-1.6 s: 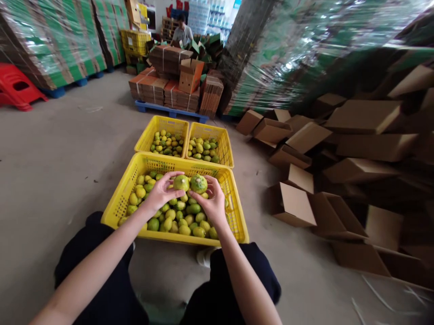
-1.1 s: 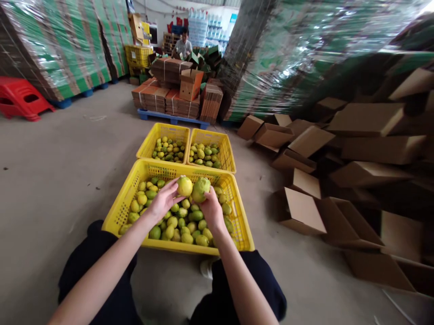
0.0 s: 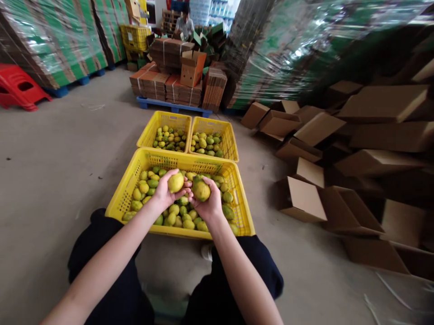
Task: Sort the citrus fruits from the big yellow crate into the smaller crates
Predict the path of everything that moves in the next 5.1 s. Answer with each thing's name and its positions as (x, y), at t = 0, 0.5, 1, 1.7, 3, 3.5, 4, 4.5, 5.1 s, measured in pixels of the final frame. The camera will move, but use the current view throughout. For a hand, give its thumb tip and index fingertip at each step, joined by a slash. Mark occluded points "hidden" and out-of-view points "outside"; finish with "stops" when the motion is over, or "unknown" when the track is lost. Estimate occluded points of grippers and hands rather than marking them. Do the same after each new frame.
small yellow-green citrus fruit: (176, 182) (175, 182) (178, 180) (189, 174) (183, 178) (175, 187) (173, 182) (172, 181) (172, 188)
bumpy green citrus fruit: (201, 190) (202, 190) (201, 189) (207, 176) (204, 175) (200, 184) (201, 184) (194, 187) (195, 195)
left hand: (179, 171)/(184, 176) (172, 174)/(181, 178) (176, 173)/(185, 180) (186, 177)/(186, 166) (191, 186)/(185, 172) (180, 173)/(186, 177) (171, 170)/(176, 164) (169, 167)/(175, 162) (170, 164)/(173, 176)
right hand: (203, 178)/(196, 180) (205, 178)/(198, 183) (203, 178)/(198, 180) (203, 179)/(210, 173) (202, 176)/(207, 169) (206, 177)/(202, 174) (208, 173)/(200, 169) (207, 171)/(198, 170) (201, 175)/(198, 180)

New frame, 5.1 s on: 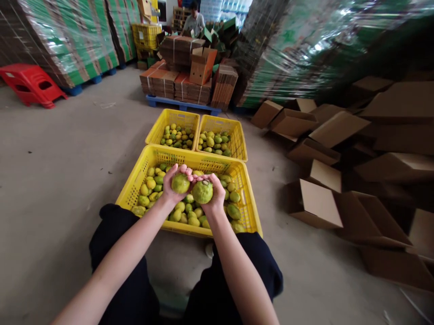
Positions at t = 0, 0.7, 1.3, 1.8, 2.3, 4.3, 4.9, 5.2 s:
small yellow-green citrus fruit: (180, 183) (181, 177) (181, 167) (196, 166) (188, 172) hidden hidden hidden
bumpy green citrus fruit: (202, 191) (206, 181) (209, 175) (215, 174) (215, 177) (206, 178) hidden hidden
left hand: (178, 160)/(181, 172) (175, 159)/(180, 160) (177, 163)/(185, 159) (197, 174)/(192, 157) (184, 165)/(194, 160) (160, 204)/(160, 207) stops
right hand: (209, 172)/(206, 177) (214, 173)/(211, 164) (216, 170)/(209, 165) (211, 176)/(226, 158) (221, 171)/(221, 171) (210, 157)/(208, 158) (199, 208)/(201, 205) (180, 184)/(185, 178)

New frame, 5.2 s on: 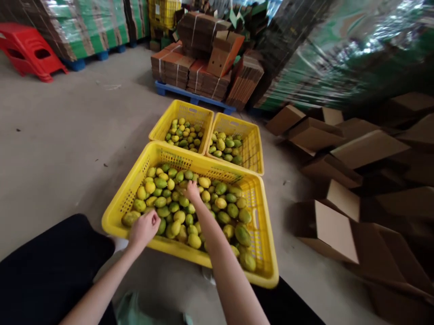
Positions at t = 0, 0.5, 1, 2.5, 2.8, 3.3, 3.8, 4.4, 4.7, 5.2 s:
large yellowish citrus fruit: hidden hidden hidden (262, 243) (237, 225) (239, 212) (252, 211) (251, 208) (252, 203) (219, 203)
bright green citrus fruit: hidden hidden hidden hidden (180, 192) (201, 196) (209, 198) (214, 198) (217, 195) (189, 189)
left hand: (155, 218)/(155, 222) (156, 216)/(155, 222) (156, 213)/(155, 217) (171, 195)/(168, 192) (176, 202)/(180, 189) (205, 219)/(195, 187) (214, 225)/(203, 187) (220, 219)/(213, 194) (220, 220)/(208, 179) (192, 179)/(191, 178)
right hand: (181, 190)/(187, 184) (178, 190)/(181, 183) (174, 191)/(174, 185) (263, 223)/(258, 225) (248, 228)/(243, 217) (227, 225)/(242, 197) (237, 225)/(258, 194) (247, 209)/(258, 195) (246, 212)/(263, 194) (235, 207)/(230, 186)

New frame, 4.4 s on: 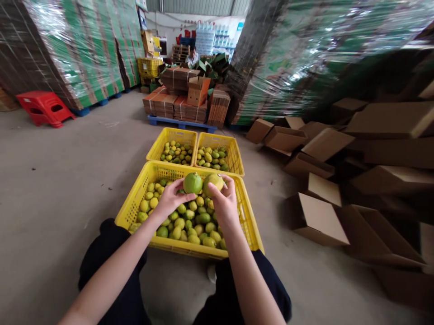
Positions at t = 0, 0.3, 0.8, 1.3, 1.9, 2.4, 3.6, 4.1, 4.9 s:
large yellowish citrus fruit: (214, 184) (213, 181) (196, 186) (205, 193) (204, 198) (206, 195) (207, 183) (204, 182) (202, 189)
bright green citrus fruit: (193, 183) (193, 181) (178, 183) (180, 187) (179, 188) (176, 188) (188, 182) (186, 177) (181, 179)
left hand: (196, 194)/(193, 183) (195, 194)/(188, 173) (178, 175)/(178, 176) (178, 173)/(184, 178) (177, 177)/(188, 179) (178, 177)/(180, 180) (195, 192)/(182, 176) (180, 175)/(179, 173) (175, 170)/(180, 174)
right hand: (209, 183)/(218, 177) (209, 185)/(220, 175) (204, 185)/(203, 176) (211, 180)/(207, 182) (205, 180)/(202, 184) (208, 182)/(205, 184) (199, 191)/(212, 177) (211, 182)/(208, 179) (208, 180)/(209, 175)

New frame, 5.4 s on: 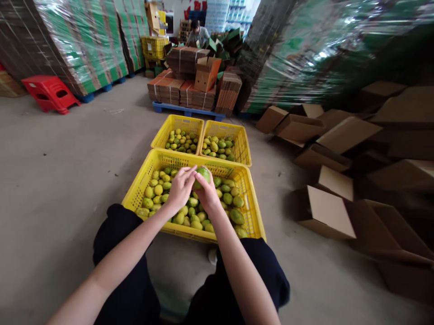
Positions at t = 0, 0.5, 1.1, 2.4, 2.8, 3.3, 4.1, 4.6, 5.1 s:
large yellowish citrus fruit: (196, 183) (194, 176) (190, 169) (191, 166) (187, 169) (178, 172) (181, 178) (175, 177) (153, 176)
bright green citrus fruit: (203, 175) (210, 182) (212, 171) (211, 168) (206, 172) (215, 180) (203, 184) (201, 191) hidden
left hand: (198, 173)/(199, 170) (197, 176)/(198, 170) (198, 178)/(194, 159) (189, 168)/(188, 158) (193, 170)/(191, 167) (174, 164)/(184, 161) (175, 170)/(180, 167) (170, 170)/(174, 164) (150, 168)/(157, 163)
right hand: (198, 173)/(202, 167) (215, 177)/(201, 167) (204, 179)/(216, 163) (210, 173)/(218, 162) (202, 172)/(202, 171) (222, 172)/(214, 169) (213, 177)/(209, 173) (205, 182)/(200, 181) unknown

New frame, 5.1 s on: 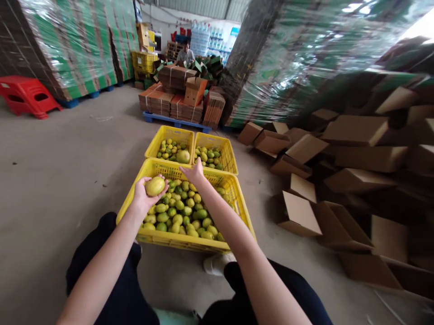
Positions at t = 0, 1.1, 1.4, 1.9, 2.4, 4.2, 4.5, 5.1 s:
large yellowish citrus fruit: (155, 186) (163, 225) hidden hidden hidden hidden hidden hidden
dark green citrus fruit: hidden hidden hidden hidden hidden (232, 241) (229, 246) (219, 241)
left hand: (153, 179)/(158, 173) (164, 209)/(165, 214) unknown

